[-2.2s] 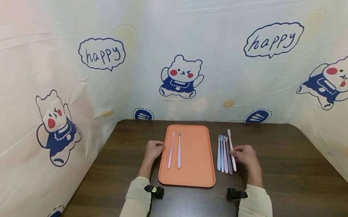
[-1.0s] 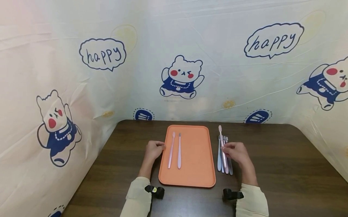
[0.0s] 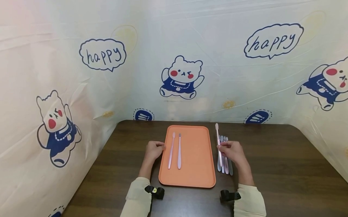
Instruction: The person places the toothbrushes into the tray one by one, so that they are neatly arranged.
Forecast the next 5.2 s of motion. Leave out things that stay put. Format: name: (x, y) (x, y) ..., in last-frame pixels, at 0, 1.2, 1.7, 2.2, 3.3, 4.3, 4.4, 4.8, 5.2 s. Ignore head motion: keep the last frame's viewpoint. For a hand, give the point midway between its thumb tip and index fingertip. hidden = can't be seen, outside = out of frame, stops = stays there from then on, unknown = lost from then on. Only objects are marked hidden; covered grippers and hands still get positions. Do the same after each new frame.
slim pink toothbrush: (219, 145) (212, 144) (210, 145) (207, 144) (198, 146) (191, 147) (190, 147) (189, 148) (187, 150)
right hand: (214, 147) (207, 146) (205, 146) (203, 146) (194, 147) (186, 148) (185, 149) (184, 150) (182, 152)

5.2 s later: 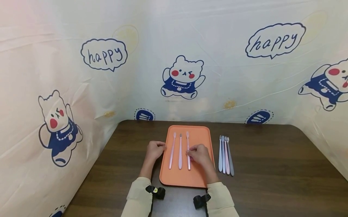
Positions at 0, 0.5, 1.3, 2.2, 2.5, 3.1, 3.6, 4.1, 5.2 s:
right hand: (183, 152) (182, 153) (182, 151) (182, 149) (185, 148) (188, 146) (191, 145) (196, 145) (209, 144)

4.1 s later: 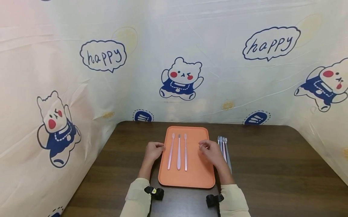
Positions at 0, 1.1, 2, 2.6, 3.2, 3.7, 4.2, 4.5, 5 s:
right hand: (194, 146) (207, 145) (223, 148) (226, 155) (225, 156) stops

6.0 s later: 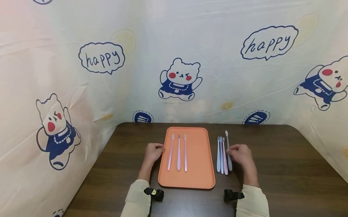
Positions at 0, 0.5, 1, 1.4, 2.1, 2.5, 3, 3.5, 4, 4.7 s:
gray toothbrush: (228, 151) (226, 150) (222, 148) (218, 147) (212, 147) (211, 146) (210, 146) (208, 146) (206, 145) (201, 147)
right hand: (225, 152) (222, 150) (217, 149) (213, 148) (207, 147) (206, 146) (205, 146) (203, 146) (200, 145) (196, 146)

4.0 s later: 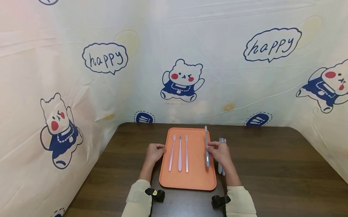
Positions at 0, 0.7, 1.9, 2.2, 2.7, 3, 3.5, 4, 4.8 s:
gray toothbrush: (207, 146) (203, 148) (197, 149) (197, 151) (195, 154) stops
right hand: (202, 146) (197, 147) (192, 148) (191, 150) (190, 152) (189, 153) (188, 154) (187, 155) (194, 148)

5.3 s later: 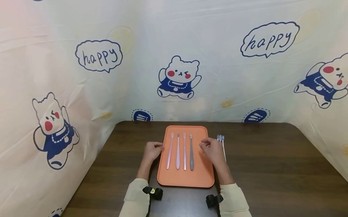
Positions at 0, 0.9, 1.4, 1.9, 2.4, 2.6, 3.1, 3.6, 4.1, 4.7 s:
right hand: (196, 143) (203, 144) (206, 145) (211, 144) (214, 145) (217, 146) (220, 150) (221, 155) stops

